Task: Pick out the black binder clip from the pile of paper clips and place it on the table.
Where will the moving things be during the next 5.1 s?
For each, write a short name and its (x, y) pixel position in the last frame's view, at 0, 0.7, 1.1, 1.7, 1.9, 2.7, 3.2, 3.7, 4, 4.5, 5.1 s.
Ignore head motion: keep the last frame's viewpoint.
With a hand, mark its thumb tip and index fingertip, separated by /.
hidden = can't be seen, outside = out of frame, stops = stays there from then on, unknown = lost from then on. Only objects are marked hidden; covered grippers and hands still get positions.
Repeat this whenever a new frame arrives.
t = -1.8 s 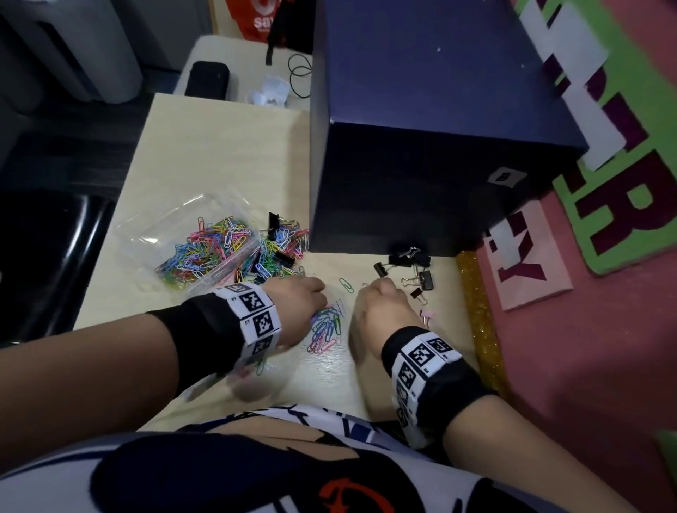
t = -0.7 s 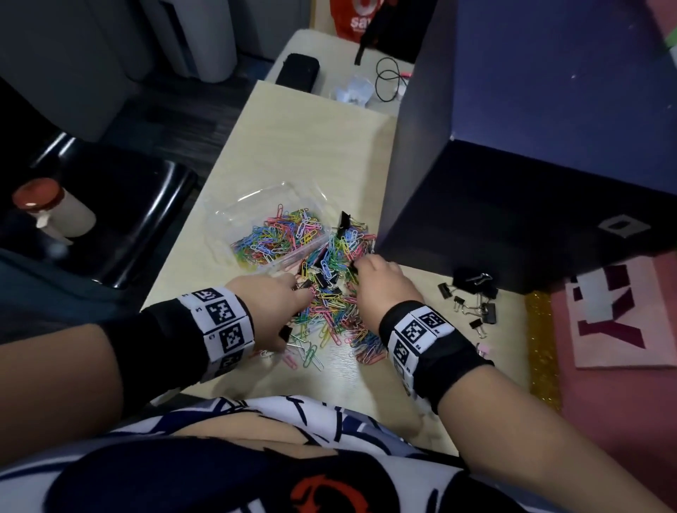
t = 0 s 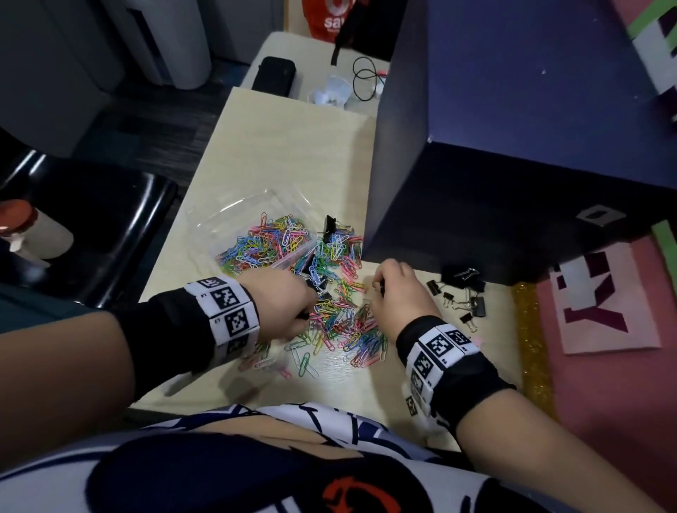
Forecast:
black binder clip: (381, 286) (399, 281) stops
black binder clip: hidden hidden hidden (318, 304) (331, 304) (371, 297) hidden hidden hidden hidden hidden
black binder clip: hidden hidden hidden (299, 288) (294, 289) (317, 290) (312, 296) (306, 301) (311, 283) (396, 279) (417, 282)
left hand: (310, 318)/(301, 312) (331, 277)/(338, 274) (308, 298)/(319, 289) (286, 282)/(295, 275) (289, 275)/(304, 268) (321, 270)/(329, 269) (331, 277)/(343, 273) (301, 307)/(306, 289) (310, 290)/(313, 270) (298, 281)/(314, 265) (304, 281)/(316, 276)
right hand: (374, 287)/(378, 279) (440, 300)/(441, 273) (372, 294)/(360, 278) (318, 315)/(316, 292) (329, 310)/(324, 297) (374, 298)/(369, 295) (412, 295)/(413, 280) (348, 297)/(342, 291) (314, 282)/(319, 284) (388, 275)/(392, 278) (413, 289)/(421, 271)

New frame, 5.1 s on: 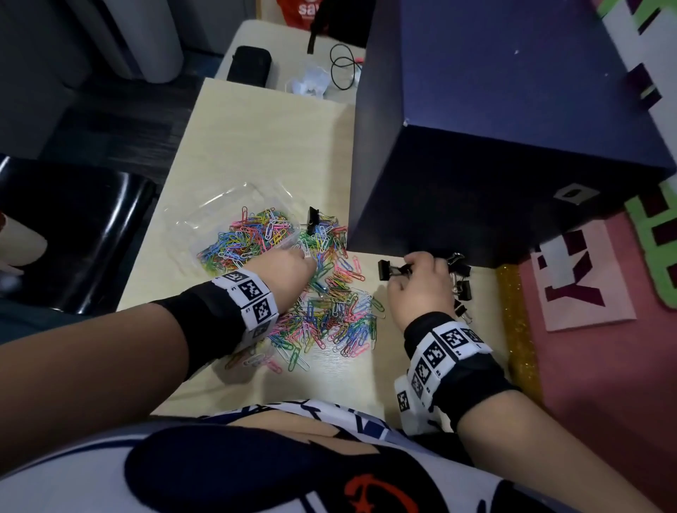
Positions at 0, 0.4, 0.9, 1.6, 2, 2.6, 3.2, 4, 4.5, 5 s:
black binder clip: hidden (304, 288) (312, 280) (416, 284) hidden hidden hidden hidden hidden hidden
black binder clip: hidden hidden hidden hidden hidden (311, 268) (310, 278) (327, 272) (328, 274) (383, 289)
black binder clip: hidden hidden hidden hidden hidden (281, 297) (281, 297) (281, 297) (281, 297) (317, 271)
left hand: (290, 274)/(301, 269) (300, 291)/(306, 269) (305, 285)/(316, 259) (326, 253)/(329, 221) (322, 277)/(334, 253) (224, 331)/(233, 304) (236, 309)/(244, 294) (241, 317)/(264, 296) (241, 316)/(250, 296) (323, 282)/(316, 266)
right hand: (400, 277)/(406, 258) (344, 286)/(339, 280) (318, 286)/(315, 276) (405, 286)/(420, 264) (356, 277)/(355, 261) (319, 267)/(313, 256) (322, 277)/(306, 266) (364, 276)/(353, 266) (339, 278)/(325, 272) (375, 285)/(376, 289)

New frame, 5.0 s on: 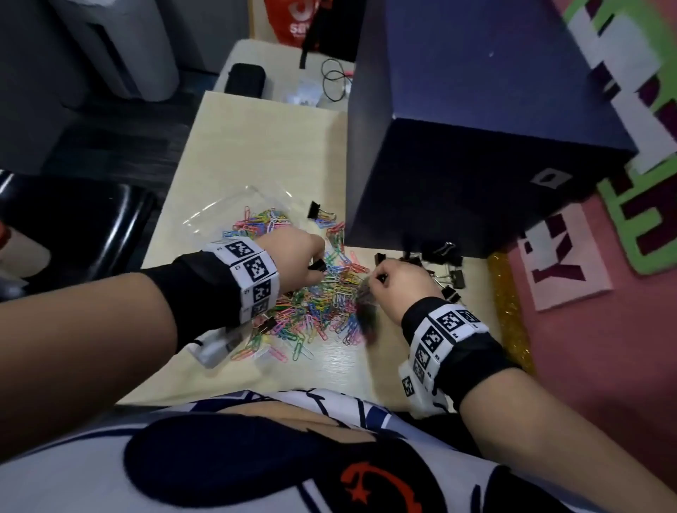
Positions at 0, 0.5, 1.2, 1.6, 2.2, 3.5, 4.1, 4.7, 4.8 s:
black binder clip: (317, 264) (307, 276) (294, 290) (319, 283) (412, 272) hidden hidden hidden hidden
black binder clip: (267, 325) (267, 325) (267, 325) (267, 325) hidden (276, 307) (302, 283) (362, 243) (382, 254)
left hand: (324, 272)/(316, 259) (318, 270)/(325, 263) (230, 313)/(247, 290) (256, 305)/(264, 286) (370, 274)/(384, 245) (269, 307)/(258, 293) (298, 276)/(286, 272) (355, 235)/(347, 240) (372, 231)/(376, 226)
right hand: (373, 275)/(374, 279) (381, 274)/(388, 256) (303, 291)/(289, 282) (319, 283)/(315, 277) (409, 281)/(416, 261) (297, 286)/(295, 277) (351, 276)/(336, 272) (347, 302)/(349, 290) (363, 292)/(369, 286)

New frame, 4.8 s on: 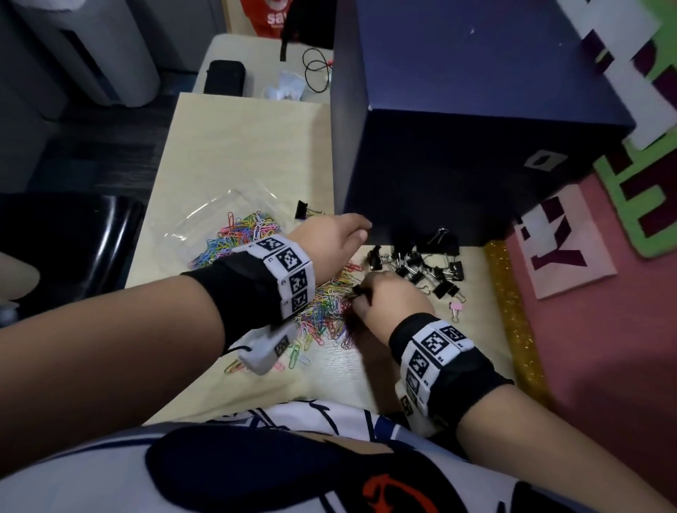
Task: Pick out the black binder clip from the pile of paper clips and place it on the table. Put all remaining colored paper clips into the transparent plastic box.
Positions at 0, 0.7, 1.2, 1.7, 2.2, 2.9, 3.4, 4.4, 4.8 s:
transparent plastic box: (220, 225) (213, 223) (203, 215) (208, 222) (208, 222) (208, 222) (208, 222) (201, 222) (202, 210)
black binder clip: (303, 210) (303, 210) (295, 213) (305, 259) (317, 261) (376, 258) (390, 279) hidden hidden
pile of colored paper clips: (326, 312) (326, 312) (326, 312) (326, 312) (326, 312) (326, 312) (326, 312) (326, 312) (292, 326)
left hand: (361, 229)/(366, 223) (246, 260)/(262, 245) (219, 259)/(235, 250) (251, 272)/(265, 263) (275, 276)/(284, 260) (327, 267)/(315, 252) (349, 277)/(354, 247) (202, 260)/(221, 247) (193, 243)/(216, 233)
right hand: (357, 293)/(363, 285) (316, 257)/(315, 246) (293, 235)/(293, 229) (304, 262)/(303, 249) (318, 262)/(314, 253) (375, 259)/(367, 249) (417, 262)/(412, 242) (294, 246)/(283, 208) (302, 278)/(270, 246)

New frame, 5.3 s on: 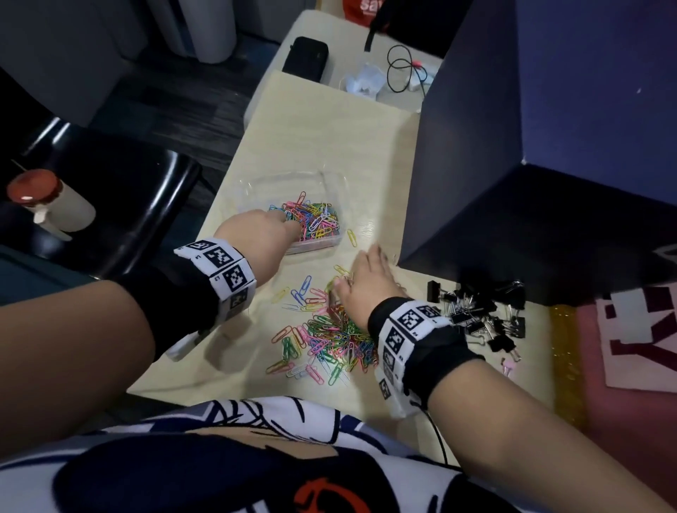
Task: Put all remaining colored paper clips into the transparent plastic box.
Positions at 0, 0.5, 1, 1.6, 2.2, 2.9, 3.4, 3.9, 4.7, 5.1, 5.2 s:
transparent plastic box: (290, 210) (288, 214) (309, 216) (309, 217) (330, 225) (330, 225) (335, 222) (327, 240) stops
pile of colored paper clips: (332, 338) (327, 340) (335, 331) (350, 329) (350, 331) (358, 331) (348, 332) (348, 332) (362, 335) (360, 332) (357, 331)
bunch of colored paper clips: hidden hidden hidden hidden hidden (377, 301) (373, 292) (348, 251) (344, 260) hidden hidden
left hand: (272, 241)/(290, 233) (267, 243)/(288, 236) (313, 289)/(321, 277) (315, 290)/(316, 260) (285, 367)/(312, 289) (331, 310)/(335, 293) (327, 239)/(335, 223) (312, 281)/(322, 268) (314, 344)/(318, 310) (332, 361)/(339, 292) (328, 367)/(342, 294)
right hand: (339, 276)/(360, 255) (325, 296)/(331, 262) (362, 306)/(359, 290) (403, 355)/(421, 318) (380, 314)/(408, 282) (386, 309)/(378, 295) (375, 300)/(370, 288) (345, 256)/(347, 236) (390, 388)/(403, 333) (356, 342)/(387, 285) (350, 353)/(371, 285)

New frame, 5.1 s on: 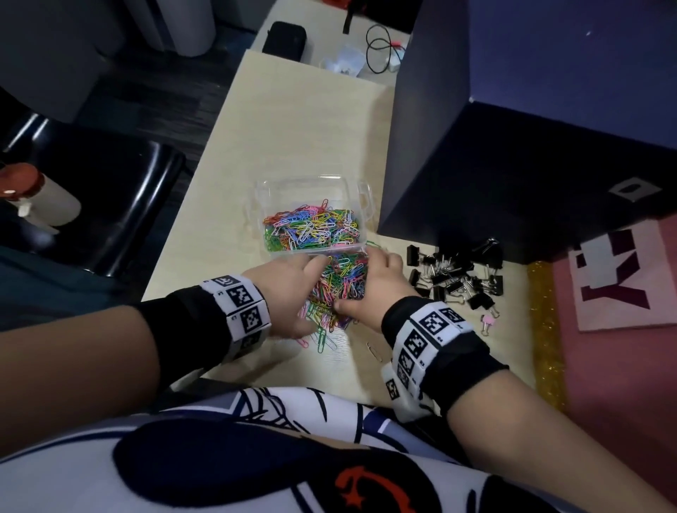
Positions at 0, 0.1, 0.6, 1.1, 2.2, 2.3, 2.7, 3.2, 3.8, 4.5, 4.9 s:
pile of colored paper clips: (336, 290) (333, 289) (319, 289) (319, 289) (319, 289) (319, 289) (319, 289) (328, 287) (327, 287) (339, 292) (327, 291)
bunch of colored paper clips: (338, 280) (335, 279) (342, 271) (313, 218) (320, 220) (320, 220) (320, 220) hidden hidden hidden hidden
small bunch of colored paper clips: hidden hidden hidden hidden hidden hidden hidden (327, 281) (343, 249) (319, 220) hidden
left hand: (315, 325)/(319, 259) (311, 331)/(322, 262) (314, 270)/(323, 257) (294, 222)/(299, 204) (307, 242)/(305, 214) (311, 249)/(306, 233) (305, 269)/(303, 260) (314, 300)/(318, 262) (316, 250)/(320, 244) (314, 301)/(338, 272) (309, 286)/(321, 266)
right hand: (337, 305)/(366, 251) (331, 316)/(350, 251) (362, 277)/(358, 262) (323, 224)/(327, 206) (336, 220)/(334, 209) (338, 228)/(338, 218) (362, 252)/(353, 239) (335, 302)/(339, 263) (358, 248)/(351, 242) (366, 273)/(352, 251) (327, 308)/(331, 269)

